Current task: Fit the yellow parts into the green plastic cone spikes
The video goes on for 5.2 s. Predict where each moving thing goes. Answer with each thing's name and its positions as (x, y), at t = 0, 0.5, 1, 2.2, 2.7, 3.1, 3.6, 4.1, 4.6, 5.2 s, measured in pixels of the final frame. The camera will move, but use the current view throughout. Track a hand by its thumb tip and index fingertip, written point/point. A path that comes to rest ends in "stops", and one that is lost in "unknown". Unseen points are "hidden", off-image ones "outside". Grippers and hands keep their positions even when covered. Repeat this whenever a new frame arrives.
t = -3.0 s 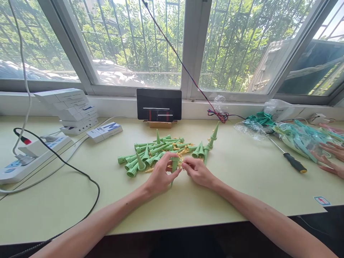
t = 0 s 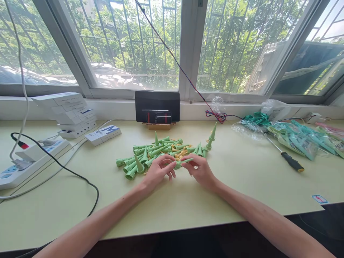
green plastic cone spike: (181, 163) (200, 150) (211, 141) (210, 144) (209, 147) stops
green plastic cone spike: (196, 150) (196, 150) (196, 150) (196, 150) (196, 150) (196, 150) (196, 150) (193, 155) (194, 153) (189, 157)
left hand: (178, 162)/(176, 163) (178, 163)/(177, 167) (178, 164)/(177, 169) (178, 164)/(177, 171) stops
right hand: (182, 164)/(181, 163) (195, 151)/(195, 154) (208, 141)/(209, 145) (208, 148)/(211, 150) (209, 139)/(217, 134) (196, 152)/(195, 147) (195, 158)/(191, 151) (197, 158)/(192, 152) (199, 156)/(194, 152) (193, 160)/(189, 154)

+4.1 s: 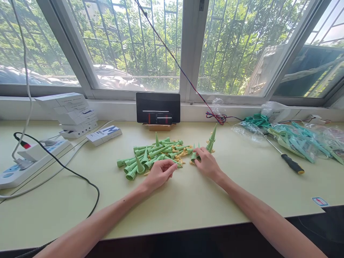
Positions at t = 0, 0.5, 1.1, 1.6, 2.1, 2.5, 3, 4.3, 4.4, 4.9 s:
green plastic cone spike: (193, 156) (195, 154) (190, 158) (180, 167) (179, 167) (174, 161) (174, 163) stops
left hand: (179, 166)/(177, 172) (179, 166)/(177, 172) (180, 167)/(178, 174) (181, 168)/(179, 175) (180, 168)/(179, 175) (173, 158)/(172, 163) (177, 162)/(174, 166) (174, 158)/(174, 165) stops
right hand: (197, 159)/(193, 153) (199, 157)/(194, 153) (194, 162)/(190, 155) (184, 170)/(180, 164) (184, 171)/(180, 165) (184, 170)/(182, 166) (184, 172)/(184, 172) (188, 160)/(186, 155) (187, 161)/(183, 154) (186, 163)/(180, 155)

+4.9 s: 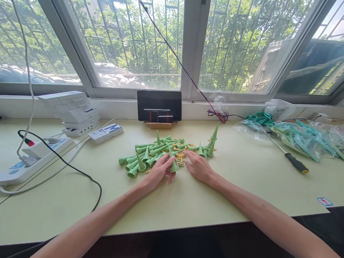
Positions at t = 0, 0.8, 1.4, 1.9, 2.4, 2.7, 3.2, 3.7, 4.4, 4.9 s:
small yellow plastic part: hidden (185, 157) (187, 154) (182, 158) (181, 160) (180, 160) (181, 161) stops
left hand: (176, 157)/(176, 163) (178, 159)/(176, 167) (177, 158)/(179, 165) (177, 158)/(181, 158) (177, 158)/(179, 162) (178, 159)/(177, 164) (180, 161)/(175, 165) (180, 162)/(175, 165) (181, 163)/(175, 167) (182, 166)/(181, 166)
right hand: (187, 162)/(182, 153) (187, 160)/(185, 161) (190, 155)/(187, 158) (187, 159)/(183, 161) (185, 163)/(182, 163) (184, 164)/(181, 162) (184, 165)/(182, 162) (183, 165)/(183, 162) stops

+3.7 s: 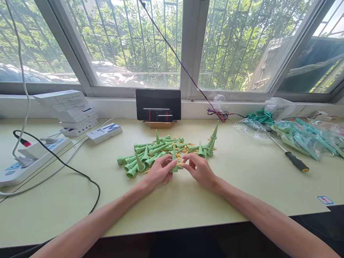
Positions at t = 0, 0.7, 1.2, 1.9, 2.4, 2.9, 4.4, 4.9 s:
left hand: (179, 162)/(174, 165) (180, 162)/(174, 167) (181, 166)/(180, 166) (181, 168)/(179, 168) (181, 168)/(179, 167) (181, 169)/(178, 169) (179, 164)/(177, 166) (180, 166)/(178, 165)

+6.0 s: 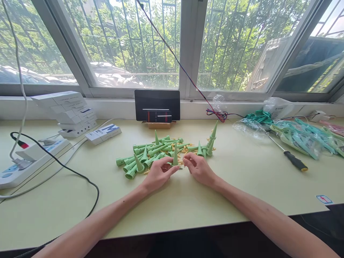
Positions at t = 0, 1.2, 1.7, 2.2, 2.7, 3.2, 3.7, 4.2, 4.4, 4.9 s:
left hand: (179, 167)/(180, 165) (180, 168)/(180, 167) (179, 166)/(178, 166) (179, 166)/(176, 169) (179, 166)/(174, 171) (179, 166)/(173, 172) (180, 168)/(179, 169) (182, 172)/(178, 174) (182, 171)/(180, 171) (180, 165)/(177, 168)
right hand: (184, 160)/(184, 164) (183, 160)/(188, 174) (183, 161)/(184, 165) (183, 162)/(184, 165) (183, 162)/(185, 166) (183, 162)/(185, 167) (183, 163)/(188, 169) (183, 161)/(190, 173) (183, 160)/(191, 172) (183, 163)/(184, 164)

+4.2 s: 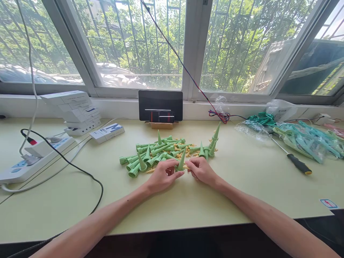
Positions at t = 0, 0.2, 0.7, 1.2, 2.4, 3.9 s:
left hand: (185, 171)/(180, 174) (184, 171)/(182, 170) (182, 165)/(179, 167) stops
right hand: (185, 161)/(192, 173) (185, 160)/(193, 172) (185, 162)/(186, 163) (185, 163)/(187, 166) (187, 161)/(191, 171) (186, 163)/(187, 165)

